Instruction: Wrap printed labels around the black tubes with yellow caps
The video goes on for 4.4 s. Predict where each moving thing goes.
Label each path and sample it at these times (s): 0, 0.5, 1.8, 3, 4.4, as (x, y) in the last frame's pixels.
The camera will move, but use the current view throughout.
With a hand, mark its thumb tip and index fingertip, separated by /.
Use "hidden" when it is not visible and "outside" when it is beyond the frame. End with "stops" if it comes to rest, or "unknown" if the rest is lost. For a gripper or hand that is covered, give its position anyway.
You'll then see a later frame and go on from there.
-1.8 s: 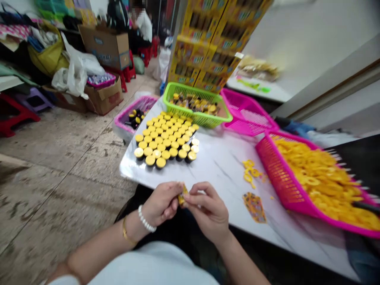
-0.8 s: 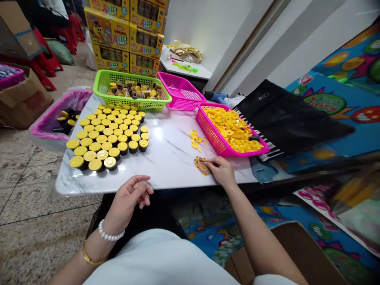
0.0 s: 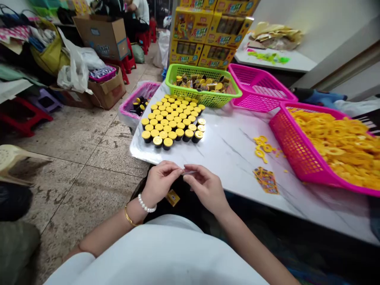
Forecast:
printed label sleeve: (173, 197) (175, 200) (160, 183) (151, 178) (160, 166)
black tube with yellow cap: (168, 144) (168, 144) (168, 144) (168, 144) (175, 165)
left hand: (182, 170)/(184, 172) (165, 189)/(165, 189) (152, 181)/(157, 185) (151, 180)/(150, 179) (161, 163)/(159, 167)
right hand: (184, 174)/(185, 167) (177, 205)/(171, 202) (166, 178)/(167, 188) (154, 178)/(157, 188) (177, 165)/(174, 162)

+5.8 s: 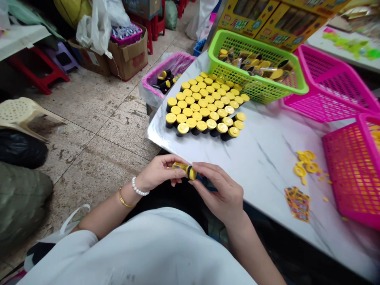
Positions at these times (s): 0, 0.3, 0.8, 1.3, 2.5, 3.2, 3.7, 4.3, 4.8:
printed label sleeve: (180, 168) (179, 169) (186, 170) (188, 166) (185, 177) (185, 175) (188, 185) (189, 179) (334, 35)
black tube with yellow cap: (188, 171) (184, 171) (189, 170) (191, 168) (187, 178) (187, 178) (190, 188) (190, 180) (324, 38)
left hand: (191, 175)/(191, 166) (188, 175)/(188, 167) (194, 169)/(189, 166) (195, 175)/(194, 164) (193, 188)/(188, 173) (195, 182)/(191, 179) (196, 186)/(190, 185) (192, 169)/(191, 177) unknown
right hand: (195, 178)/(192, 168) (194, 181)/(189, 175) (194, 179)/(197, 166) (194, 174)/(199, 166) (194, 190)/(198, 174) (191, 185)/(191, 185) (196, 192)/(197, 186) (194, 186)/(194, 180) (296, 69)/(313, 42)

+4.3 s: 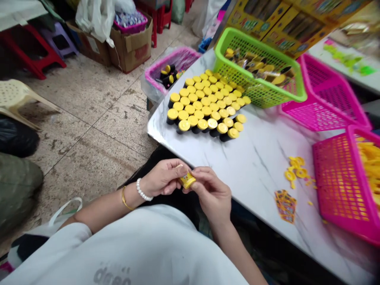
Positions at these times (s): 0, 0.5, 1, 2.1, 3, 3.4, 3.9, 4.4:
printed label sleeve: (186, 177) (338, 46) hidden hidden hidden hidden hidden hidden
black tube with yellow cap: (187, 179) (334, 46) hidden hidden hidden hidden hidden hidden
printed label sleeve: hidden hidden (290, 203) (196, 176) (187, 167) (180, 165) (177, 165) (181, 176)
right hand: (190, 184)/(191, 178) (299, 76)/(318, 51) (300, 201)/(299, 199) (203, 166)/(202, 184) (188, 166)/(185, 170) (185, 166)/(183, 174) (184, 166)/(182, 174) (231, 138)/(234, 131)

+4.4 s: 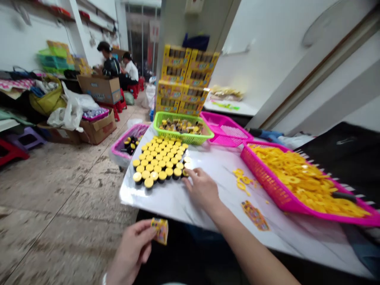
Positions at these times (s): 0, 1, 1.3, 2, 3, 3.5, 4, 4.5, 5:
printed label sleeve: (159, 230) (163, 206) (163, 208) (162, 218) (165, 227) (170, 225) (169, 235) (172, 228) (177, 215)
black tube with yellow cap: (186, 173) (177, 204) (175, 209) (167, 219) (170, 229) (173, 228) (171, 239) (174, 231) (180, 219)
left hand: (158, 223)/(158, 225) (163, 204)/(159, 207) (161, 202)/(160, 208) (170, 222)/(168, 213) (172, 225)/(170, 225) (168, 219)/(170, 232) (169, 218)/(174, 231) (170, 212)/(172, 224) (176, 209)/(177, 221)
right hand: (186, 176)/(185, 171) (176, 206)/(179, 200) (173, 213)/(178, 205) (172, 225)/(168, 216) (172, 229)/(172, 224) (176, 233)/(176, 224) (174, 245)/(172, 242) (176, 241)/(174, 223) (183, 223)/(184, 219)

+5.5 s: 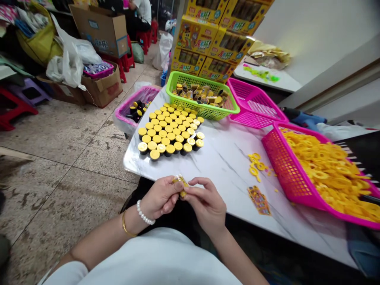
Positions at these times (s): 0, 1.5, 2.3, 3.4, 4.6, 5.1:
printed label sleeve: hidden (260, 194) (180, 187) (179, 185) (153, 186) (142, 188)
left hand: (186, 179)/(181, 189) (176, 202)/(173, 210) (179, 184)/(174, 189) (169, 186)/(169, 190) (149, 188)/(150, 188) (139, 184)/(137, 187)
right hand: (186, 192)/(186, 189) (264, 192)/(261, 191) (184, 188)/(186, 177) (175, 185)/(180, 187) (151, 189)/(155, 194) (150, 160)/(156, 157)

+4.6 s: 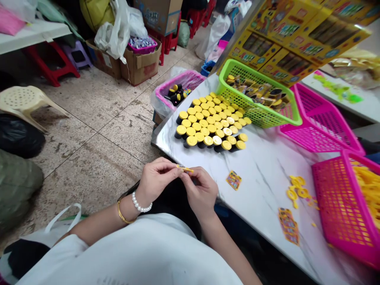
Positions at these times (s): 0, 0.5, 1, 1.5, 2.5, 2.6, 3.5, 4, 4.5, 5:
printed label sleeve: (186, 169) (173, 168) (177, 164) (182, 165) (182, 181) (181, 182) (190, 189) (195, 198) stops
black tube with yellow cap: (191, 142) (190, 141) (204, 155) (196, 168) (186, 183) (185, 184) (192, 192) (197, 202) (195, 200) (198, 198)
left hand: (182, 170)/(182, 171) (173, 163)/(168, 166) (177, 159)/(172, 162) (183, 162)/(179, 164) (192, 190)/(189, 183) (193, 190)/(191, 184) (194, 200)/(196, 191) (198, 197)/(190, 199) (198, 187)/(191, 198) (199, 188)/(193, 197)
right hand: (181, 172)/(183, 178) (185, 144)/(191, 143) (201, 157)/(205, 145) (197, 169)/(198, 164) (188, 190)/(189, 181) (189, 192)/(190, 184) (192, 199)/(193, 194) (199, 208)/(202, 198) (196, 205)/(198, 197) (190, 206)/(196, 188)

